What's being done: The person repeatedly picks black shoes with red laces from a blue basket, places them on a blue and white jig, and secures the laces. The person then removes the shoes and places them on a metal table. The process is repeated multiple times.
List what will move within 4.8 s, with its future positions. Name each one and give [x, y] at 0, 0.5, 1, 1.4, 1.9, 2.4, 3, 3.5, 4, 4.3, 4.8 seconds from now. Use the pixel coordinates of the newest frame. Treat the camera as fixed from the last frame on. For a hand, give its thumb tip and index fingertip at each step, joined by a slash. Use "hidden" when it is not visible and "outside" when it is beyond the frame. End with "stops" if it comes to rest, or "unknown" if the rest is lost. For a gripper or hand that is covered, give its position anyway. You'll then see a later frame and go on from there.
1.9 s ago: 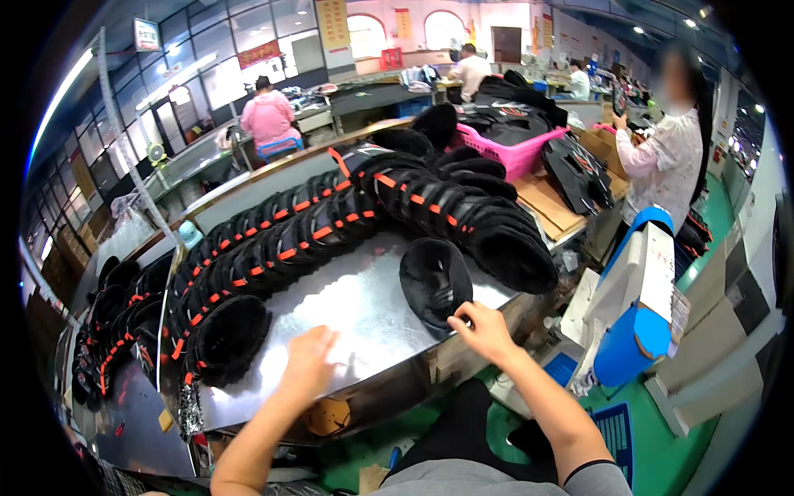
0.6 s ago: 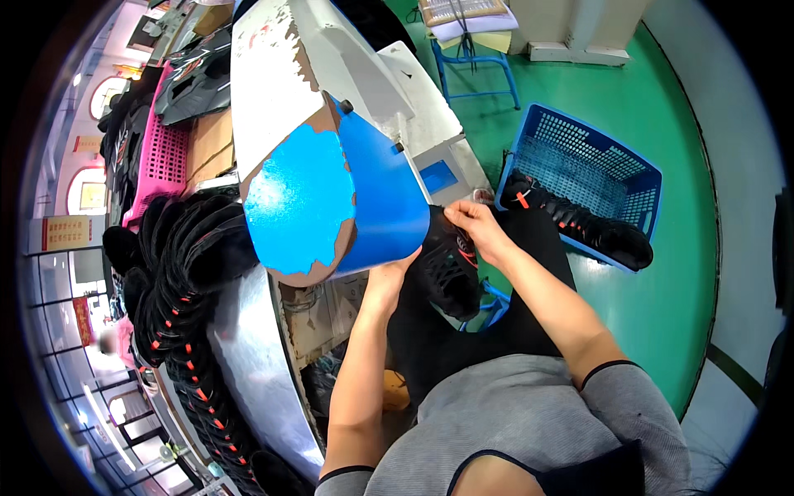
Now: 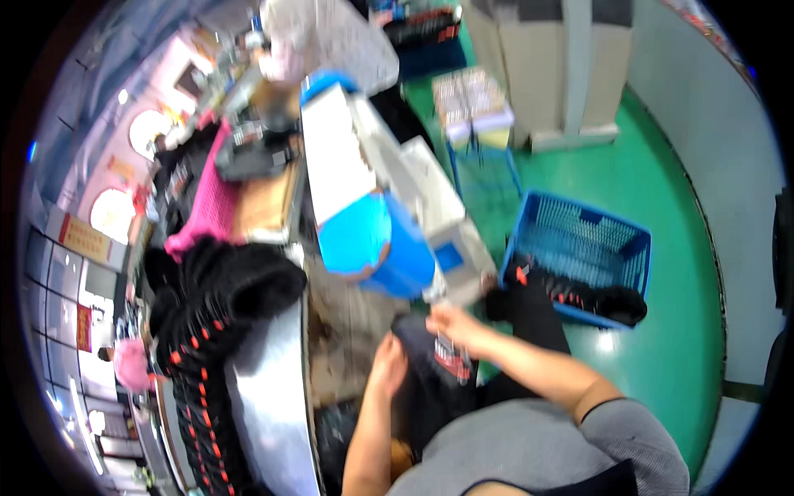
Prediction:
black shoe upper with red heel tab: [435, 353] [466, 358] [433, 324] [432, 329] [443, 313] [434, 346] [410, 325] [428, 322] [420, 322] [357, 364] outside
left hand: [398, 342]/[400, 329] [448, 397]/[430, 382] [398, 321]/[399, 314] [393, 321]/[393, 308] [378, 286]/[381, 282] [357, 336]/[387, 328] [398, 332]/[397, 314] [409, 309]/[406, 300] [400, 299]/[407, 294] [409, 390]/[387, 367] outside
right hand: [428, 320]/[432, 325] [487, 305]/[486, 300] [429, 317]/[431, 309] [425, 316]/[428, 305] [440, 295]/[438, 286] [457, 341]/[448, 333] [430, 320]/[429, 318] [426, 296]/[431, 296] [432, 297]/[435, 290] [425, 357]/[418, 354] [366, 346]/[358, 341]

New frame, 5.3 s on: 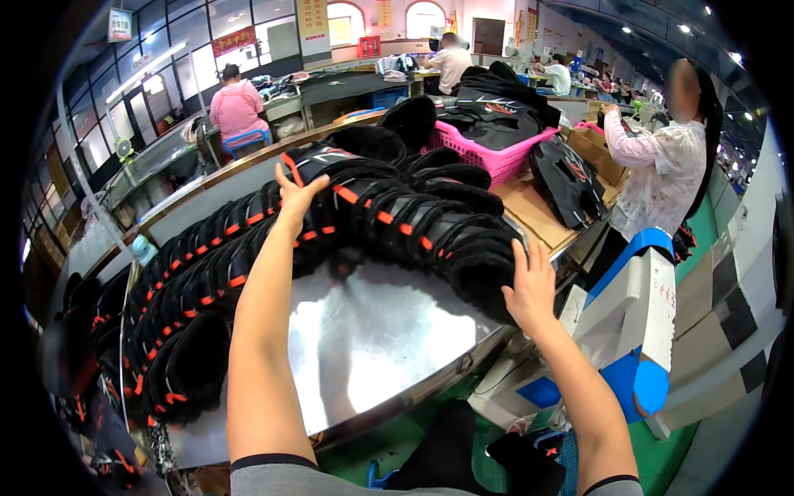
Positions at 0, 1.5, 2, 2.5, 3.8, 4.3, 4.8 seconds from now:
black shoe upper with red heel tab: [484, 279] [540, 333] [488, 448] [534, 451] [525, 460] [544, 471] [561, 441]
black shoe upper with red heel tab: [325, 164] [371, 149] stops
nested stack of black shoe uppers: [409, 221] [394, 275] [418, 277] stops
left hand: [327, 184]/[279, 165] [495, 307]/[493, 273] [481, 383]/[506, 411] [525, 421]/[526, 414] [503, 421]/[501, 412] [487, 484]/[488, 466] [540, 402]/[541, 396]
right hand: [511, 288]/[520, 243] [535, 301]/[529, 293] [511, 461]/[512, 461] [557, 437]/[549, 435] [534, 445]/[534, 438] [560, 467]/[563, 459] [562, 424]/[560, 422]

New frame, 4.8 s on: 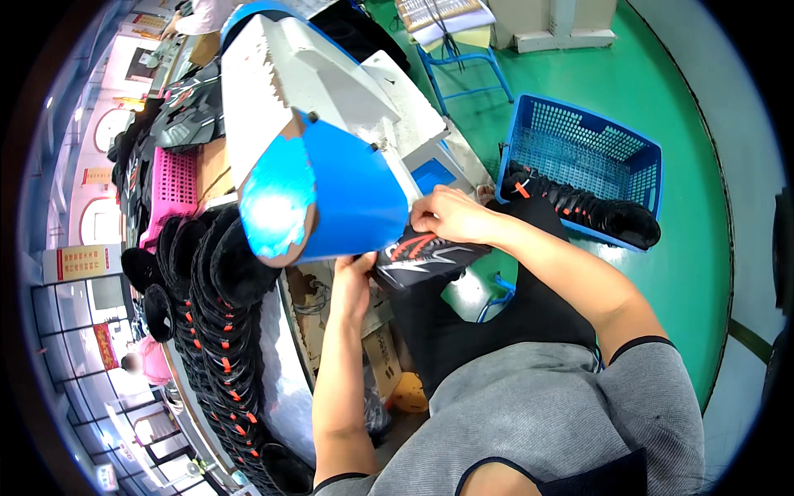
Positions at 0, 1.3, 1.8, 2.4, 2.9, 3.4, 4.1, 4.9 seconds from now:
black shoe upper with red heel tab: [424, 258] [404, 260] [420, 258] [314, 382] [285, 469] stops
black shoe upper with red heel tab: [158, 312] [158, 312] [158, 312] [158, 312] [158, 312] [158, 312] [145, 344] [445, 270]
left hand: [373, 248]/[372, 239] [391, 257]/[381, 241] [381, 227]/[387, 217] [335, 404]/[321, 388] [306, 469]/[299, 466] [217, 388]/[212, 385] [155, 331]/[149, 330] [398, 260]/[409, 242]
right hand: [421, 226]/[421, 225] [415, 242]/[417, 235] [412, 211]/[415, 211] [420, 232]/[404, 187] [440, 192]/[450, 157] [456, 195]/[460, 163] [475, 204]/[481, 184] [430, 216]/[436, 220]

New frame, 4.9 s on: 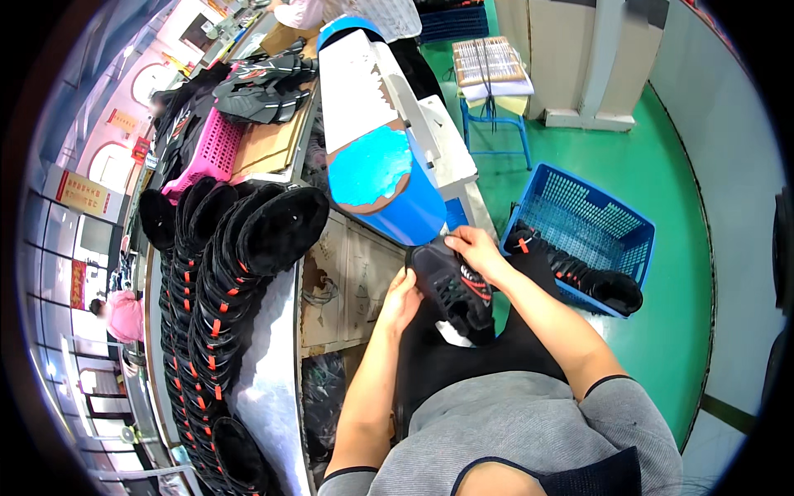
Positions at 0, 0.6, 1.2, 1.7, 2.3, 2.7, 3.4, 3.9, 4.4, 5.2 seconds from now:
black shoe upper with red heel tab: [452, 288] [465, 285] [488, 297] [438, 282] [452, 272] [423, 329] [425, 272] [433, 277] [242, 356] [235, 444]
black shoe upper with red heel tab: [285, 229] [285, 229] [285, 229] [285, 229] [285, 229] [285, 229] [285, 229] [285, 229] [285, 229] [402, 319]
left hand: [412, 271]/[424, 260] [419, 268]/[426, 256] [468, 353]/[449, 341] [398, 270]/[398, 267] [404, 241]/[403, 235] [343, 305]/[380, 305] [413, 261]/[404, 243] [410, 250]/[408, 239] [287, 392]/[275, 370] [327, 298]/[359, 283]
right hand: [448, 240]/[451, 246] [447, 232]/[452, 237] [523, 264]/[514, 261] [439, 265]/[441, 256] [452, 246]/[452, 250] [444, 316]/[440, 311] [434, 255]/[439, 251] [442, 238]/[443, 235] [340, 276]/[335, 250] [400, 297]/[407, 293]

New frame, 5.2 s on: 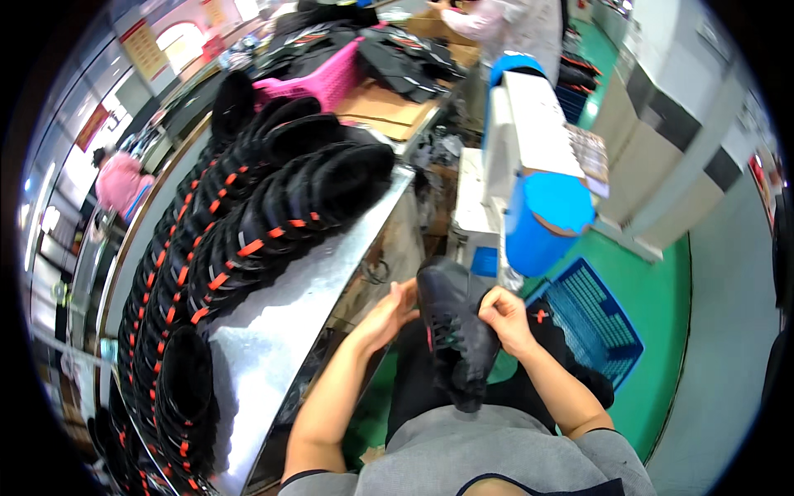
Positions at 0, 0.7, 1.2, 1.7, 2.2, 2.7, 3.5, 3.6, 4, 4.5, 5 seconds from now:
black shoe upper with red heel tab: [455, 332] [506, 322] [502, 312] [481, 339] [498, 339] [503, 307] [476, 321] [467, 294] [497, 305] [483, 285] [184, 380]
left hand: [398, 280]/[426, 282] [475, 280]/[481, 273] [487, 292]/[486, 279] [442, 396]/[427, 371] [458, 337]/[454, 324] [467, 269]/[469, 258] [438, 306]/[450, 304] [449, 305]/[447, 286] [480, 279]/[477, 265] [497, 324]/[489, 305] [199, 404]/[193, 392]
right hand: [478, 312]/[483, 312] [509, 274]/[507, 277] [520, 287]/[515, 290] [511, 315]/[500, 314] [493, 340]/[491, 322] [514, 284]/[509, 288] [495, 328]/[492, 314] [498, 311]/[495, 295] [508, 280]/[507, 278] [504, 311]/[503, 312] [393, 240]/[392, 212]

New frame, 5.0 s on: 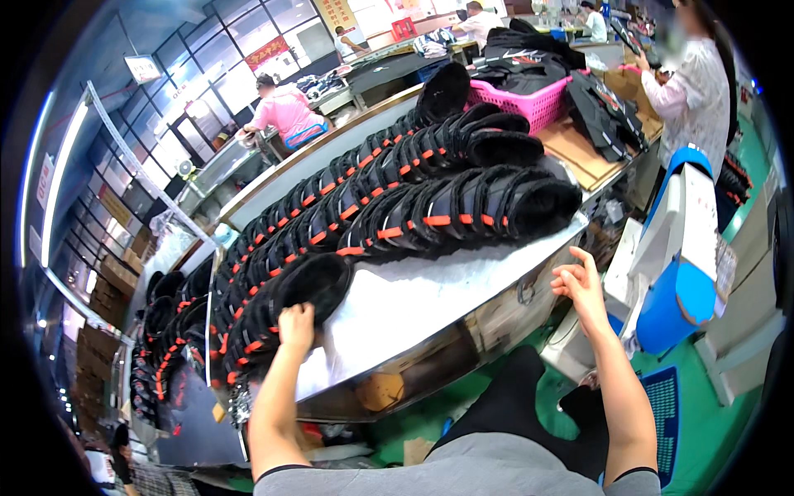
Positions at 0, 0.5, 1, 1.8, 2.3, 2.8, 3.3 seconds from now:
black shoe upper with red heel tab: [543, 206] [550, 208] [583, 238] [581, 388] [601, 385] [587, 393] [608, 406]
nested stack of black shoe uppers: [459, 213] [466, 218] [477, 215] [506, 217] stops
left hand: [305, 320]/[306, 307] [402, 210]/[389, 207] [527, 225]/[532, 188] [578, 332]/[586, 338] [605, 339]/[608, 335] [591, 348]/[597, 346] [570, 433]/[575, 412]
right hand: [564, 272]/[571, 249] [538, 189]/[543, 196] [580, 221]/[589, 217] [620, 391]/[629, 361] [629, 356]/[623, 357] [611, 360]/[609, 363] [636, 411]/[632, 406]

